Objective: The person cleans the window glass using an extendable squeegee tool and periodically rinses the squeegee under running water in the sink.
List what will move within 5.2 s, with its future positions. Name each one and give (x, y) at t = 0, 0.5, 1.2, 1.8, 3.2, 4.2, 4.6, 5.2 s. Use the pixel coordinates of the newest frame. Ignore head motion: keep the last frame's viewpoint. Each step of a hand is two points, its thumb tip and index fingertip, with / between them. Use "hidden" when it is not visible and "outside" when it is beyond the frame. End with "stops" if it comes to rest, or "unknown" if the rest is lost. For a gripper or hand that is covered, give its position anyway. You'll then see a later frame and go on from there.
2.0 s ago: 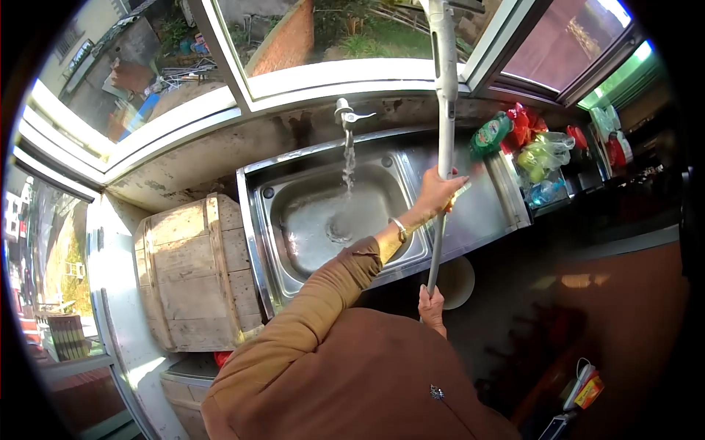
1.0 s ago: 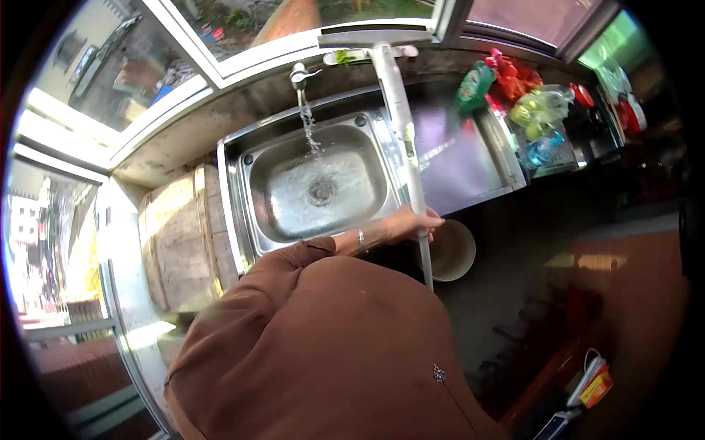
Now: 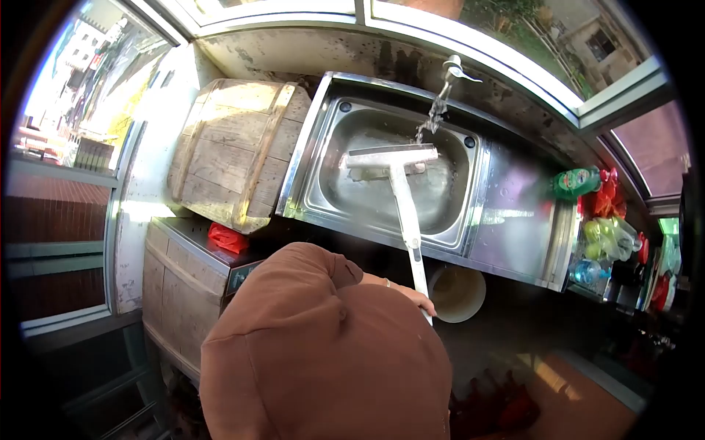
white long-handled window squeegee: (423, 297) (406, 261) outside hidden hidden hidden hidden hidden
left hand: (436, 313)/(432, 318) (422, 311)/(416, 317) unknown
right hand: (430, 403)/(437, 406) (435, 343)/(444, 346) (395, 247)/(404, 251) unknown

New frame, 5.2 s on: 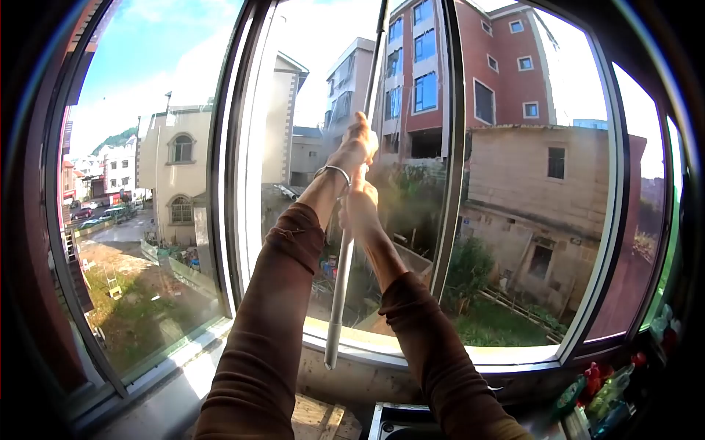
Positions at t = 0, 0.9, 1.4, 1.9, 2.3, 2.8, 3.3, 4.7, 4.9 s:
white long-handled window squeegee: (370, 99) (402, 250) (369, 141) (315, 108) (293, 176) (292, 200) (279, 126) (321, 192) (315, 146)
left hand: (373, 135)/(359, 121) (420, 352)/(406, 330) (385, 182)/(369, 175) (320, 133)/(307, 122) (300, 205)/(307, 221) (314, 247)/(302, 241) (289, 152)/(282, 150) (345, 251)/(332, 240) (332, 177)/(320, 175)
right hand: (363, 163)/(346, 194) (411, 394)/(402, 408) (375, 263)/(359, 262) (307, 190)/(312, 173) (313, 275)/(314, 258) (315, 314)/(317, 297) (279, 206)/(286, 190) (345, 321)/(349, 300) (327, 242)/(329, 224)

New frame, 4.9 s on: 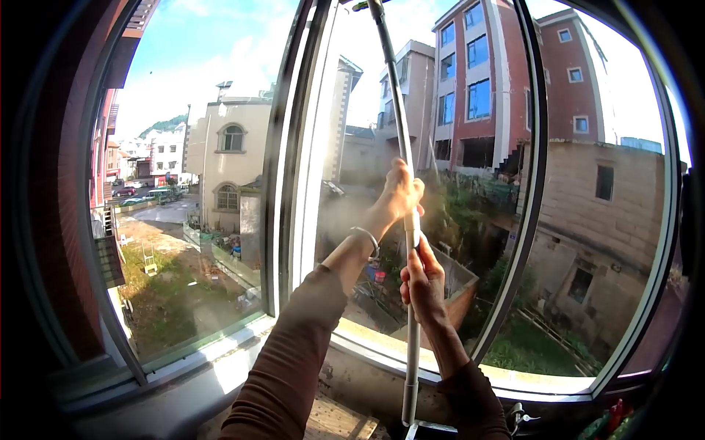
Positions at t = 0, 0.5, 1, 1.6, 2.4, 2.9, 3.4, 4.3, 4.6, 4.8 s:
white long-handled window squeegee: (404, 143) (392, 113) (415, 224) (393, 308) (402, 324) (404, 341) (396, 419) (436, 412) outside outside
left hand: (419, 180)/(405, 176) (405, 149)/(391, 140) (435, 267)/(421, 260) (440, 383)/(419, 372) (425, 356)/(410, 352) (436, 388)/(424, 380) outside (441, 397)/(442, 407) (439, 433)/(435, 435) outside
right hand: (412, 253)/(414, 233) (406, 205)/(407, 190) (433, 336)/(436, 316) (433, 437)/(436, 420) (422, 392)/(421, 381) (429, 417)/(435, 408) outside outside outside outside

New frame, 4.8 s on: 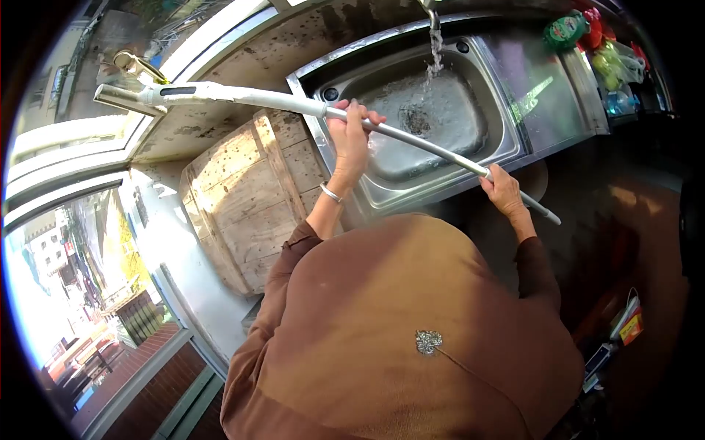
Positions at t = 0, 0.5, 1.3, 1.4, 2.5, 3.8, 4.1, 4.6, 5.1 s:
white long-handled window squeegee: (369, 124) (250, 101) (347, 114) (347, 115) (346, 111) (279, 63) (371, 126) (400, 172) (156, 127)
left hand: (355, 104)/(354, 106) (217, 86)/(221, 90) (336, 89)/(330, 80) (333, 87)/(332, 80) (338, 75)/(338, 75) outside/(246, 14) (373, 103)/(369, 108) (405, 163)/(399, 165) (46, 99)/(74, 87)
right hand: (481, 178)/(490, 173) (415, 132)/(425, 122) (453, 170)/(472, 169) (453, 169)/(471, 168) (443, 172)/(453, 175) (392, 152)/(398, 155) (428, 191)/(431, 194) (448, 226)/(452, 232) (270, 167)/(290, 174)

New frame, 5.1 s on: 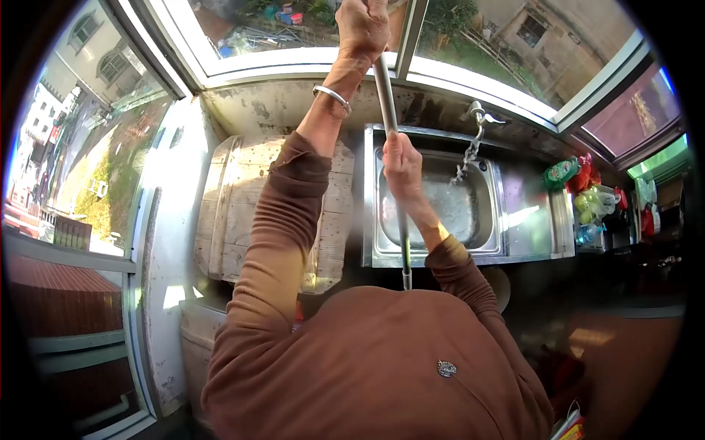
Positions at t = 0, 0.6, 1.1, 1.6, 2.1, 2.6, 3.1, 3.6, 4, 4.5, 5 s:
white long-handled window squeegee: (380, 66) (374, 175) (384, 224) (338, 81) (329, 142) (365, 217) (339, 26) (351, 53) (361, 202) (322, 71) outside
left hand: outside/(374, 5) (386, 156)/(381, 156) (396, 209)/(387, 209) (358, 55)/(349, 71) (341, 121)/(338, 130) (375, 205)/(367, 210) outside/(346, 11) (367, 20)/(359, 36) (374, 188)/(369, 194) (335, 34)/(330, 56) outside
right hand: (392, 139)/(390, 156) (376, 252)/(373, 258) (388, 291)/(387, 299) (358, 207)/(354, 221) (356, 235)/(355, 243) (379, 290)/(378, 299) (359, 179)/(352, 200) (369, 166)/(363, 180) (370, 275)/(368, 283) (340, 206)/(340, 217) (308, 97)/(308, 124)

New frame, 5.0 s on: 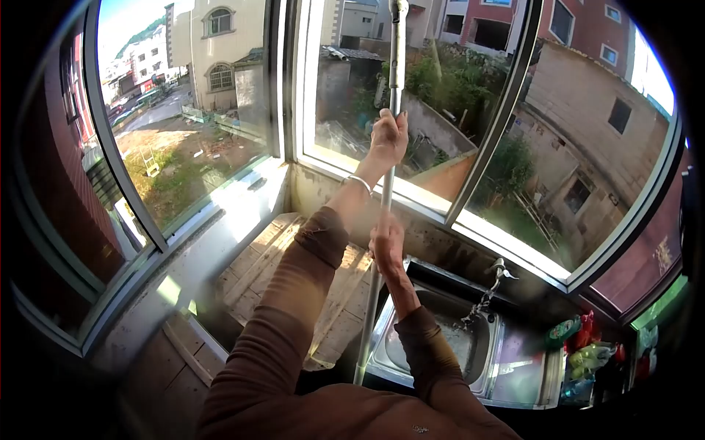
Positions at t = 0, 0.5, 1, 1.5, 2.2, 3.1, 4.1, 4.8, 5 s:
white long-handled window squeegee: (393, 126) (399, 278) (403, 319) (384, 166) (406, 318) (359, 175) (389, 264) (438, 325) (402, 262)
left hand: (405, 115)/(393, 122) (407, 276)/(401, 277) (414, 320)/(406, 327) (395, 156)/(388, 171) (415, 318)/(409, 325) (369, 159)/(365, 175) (396, 256)/(398, 266) (447, 331)/(442, 335) (413, 260)/(409, 270)
right hand: (385, 212)/(376, 230) (398, 345)/(397, 353) (401, 382)/(402, 388) (385, 252)/(384, 262) (405, 381)/(406, 388) (371, 249)/(375, 259) (415, 325)/(422, 332) (430, 395)/(431, 402) (410, 339)/(414, 346)

